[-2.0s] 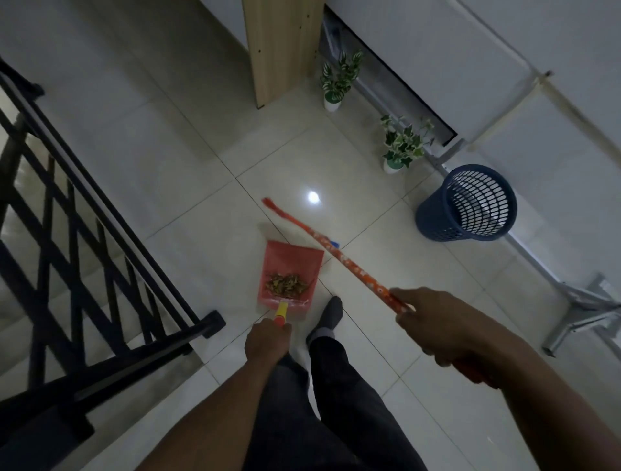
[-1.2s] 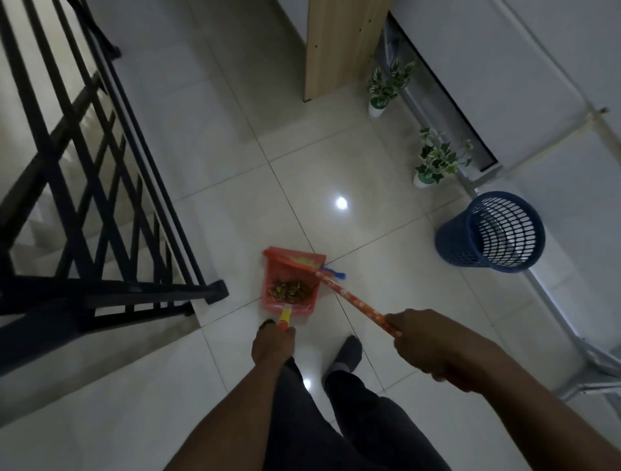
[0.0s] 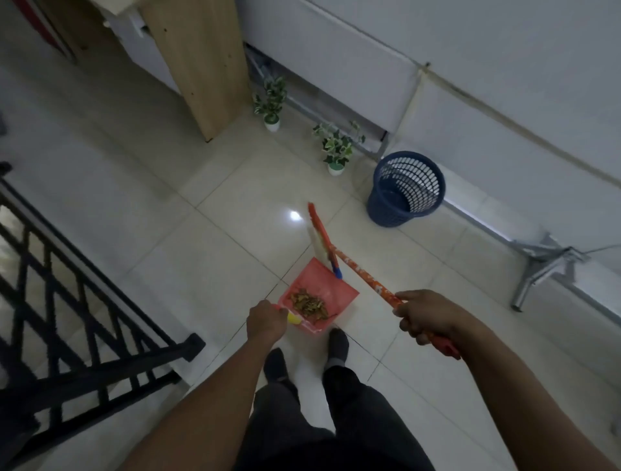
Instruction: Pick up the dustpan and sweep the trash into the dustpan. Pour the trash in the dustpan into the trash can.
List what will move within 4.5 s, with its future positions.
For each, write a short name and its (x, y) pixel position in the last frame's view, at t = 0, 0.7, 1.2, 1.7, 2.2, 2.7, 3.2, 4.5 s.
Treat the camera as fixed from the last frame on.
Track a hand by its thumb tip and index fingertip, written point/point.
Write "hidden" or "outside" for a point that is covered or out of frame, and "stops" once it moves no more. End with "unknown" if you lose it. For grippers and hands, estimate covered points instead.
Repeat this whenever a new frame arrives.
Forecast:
red dustpan with yellow handle: (317, 296) (354, 311) (365, 314) (400, 253) (471, 154) (467, 121) (458, 119) (453, 135)
orange broom with multicolored bristles: (361, 273) (457, 343) (500, 364) outside outside (592, 299) (534, 273) (516, 266)
pile of brown trash scraps: (309, 305) (338, 314) (348, 320) (382, 258) (440, 166) (436, 118) (435, 129) (443, 179)
left hand: (285, 310)/(274, 316) (319, 284)/(305, 283) (337, 291)/(337, 297) (365, 217)/(374, 218) (446, 139)/(461, 139) (451, 139)/(455, 136) (438, 163)/(439, 141) (399, 215)/(388, 184)
right hand: (400, 314)/(393, 309) (492, 402)/(480, 400) (553, 436)/(533, 427) outside outside outside/(598, 373) (556, 354)/(550, 324) (532, 326)/(527, 305)

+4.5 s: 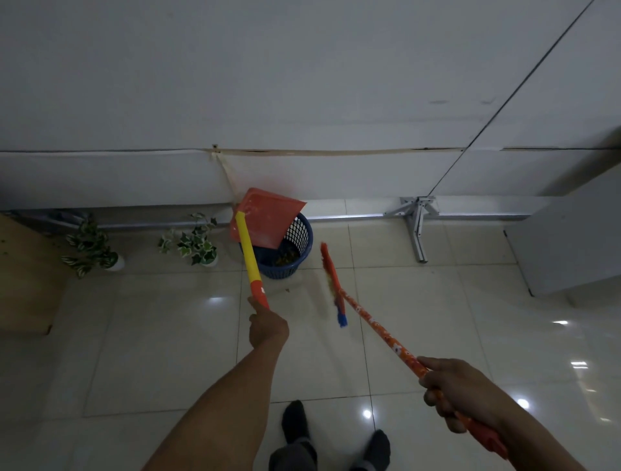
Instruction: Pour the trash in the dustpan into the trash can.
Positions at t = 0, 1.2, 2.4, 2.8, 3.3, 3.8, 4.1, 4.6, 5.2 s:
red dustpan with yellow handle: (264, 219) (200, 336) (212, 412) (199, 441) outside outside outside outside outside
orange broom with multicolored bristles: (380, 330) (406, 386) (298, 354) (247, 388) (185, 417) (140, 466) outside (147, 470) (134, 461)
left hand: (274, 317)/(245, 297) (243, 421)/(244, 423) outside outside outside outside outside outside outside
right hand: (426, 382)/(410, 367) (450, 404)/(447, 413) (342, 370)/(340, 372) (289, 396)/(293, 396) (237, 420)/(241, 424) (200, 452)/(193, 462) outside (181, 448)/(180, 449) (167, 443)/(164, 446)

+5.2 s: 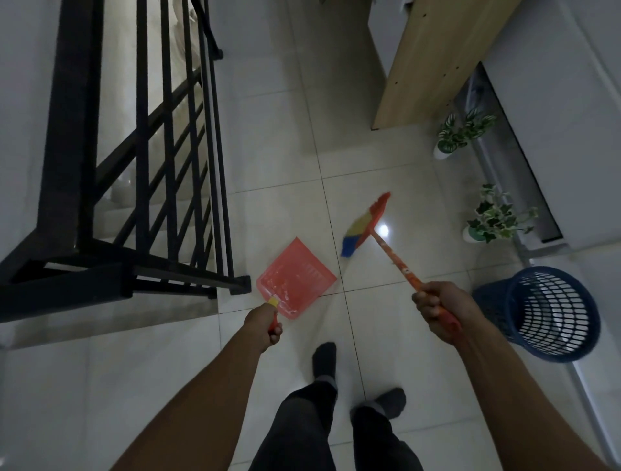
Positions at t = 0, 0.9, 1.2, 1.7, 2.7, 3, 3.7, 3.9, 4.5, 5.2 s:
red dustpan with yellow handle: (295, 279) (291, 291) (302, 283) (349, 284) (372, 297) (365, 301) (308, 309) (295, 308) (306, 307) (507, 352)
orange broom with multicolored bristles: (400, 264) (392, 287) (420, 310) (489, 292) (471, 311) (440, 321) (373, 277) (349, 299) (383, 308) outside
left hand: (276, 312)/(279, 316) (270, 319)/(276, 318) (282, 314)/(284, 317) (328, 310)/(334, 308) (358, 325)/(368, 321) (350, 332)/(357, 328) (300, 356)/(303, 349) (289, 349)/(293, 341) (301, 339)/(305, 333) (448, 369)/(454, 369)
right hand: (420, 289)/(415, 286) (416, 317)/(411, 316) (443, 341)/(435, 343) (526, 334)/(514, 322) (507, 373)/(494, 357) (464, 377)/(460, 375) (398, 324)/(394, 318) (376, 342)/(373, 335) (413, 368)/(410, 373) outside

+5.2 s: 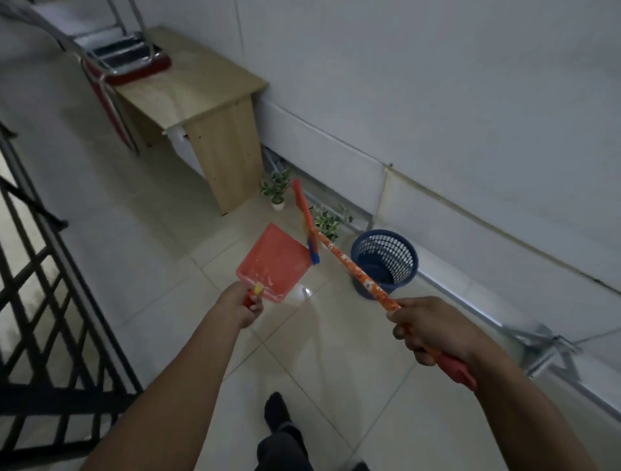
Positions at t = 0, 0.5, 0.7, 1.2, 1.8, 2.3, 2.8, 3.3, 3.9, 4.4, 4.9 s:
red dustpan with yellow handle: (274, 264) (385, 239) (398, 237) (418, 231) (441, 240) (468, 254) (498, 283) (541, 289) (522, 290) (521, 280) (520, 272)
orange broom with multicolored bristles: (353, 269) (495, 311) (519, 316) (505, 305) (545, 303) (565, 318) (569, 359) outside (602, 289) (579, 257) (570, 254)
left hand: (255, 295)/(251, 290) (360, 269)/(368, 264) (376, 263)/(373, 259) (379, 278)/(377, 250) (419, 255)/(415, 255) (437, 258)/(438, 256) (489, 279)/(479, 278) (532, 283)/(524, 273) (526, 265)/(521, 261) (542, 257)/(538, 252) (548, 247)/(547, 235)
right hand: (390, 317)/(382, 319) (536, 395)/(521, 393) (555, 405)/(547, 408) (538, 402)/(523, 397) (566, 387)/(552, 385) (573, 396)/(565, 392) (577, 396)/(568, 395) outside (609, 281)/(600, 285) (592, 234)/(586, 245) (586, 231)/(586, 238)

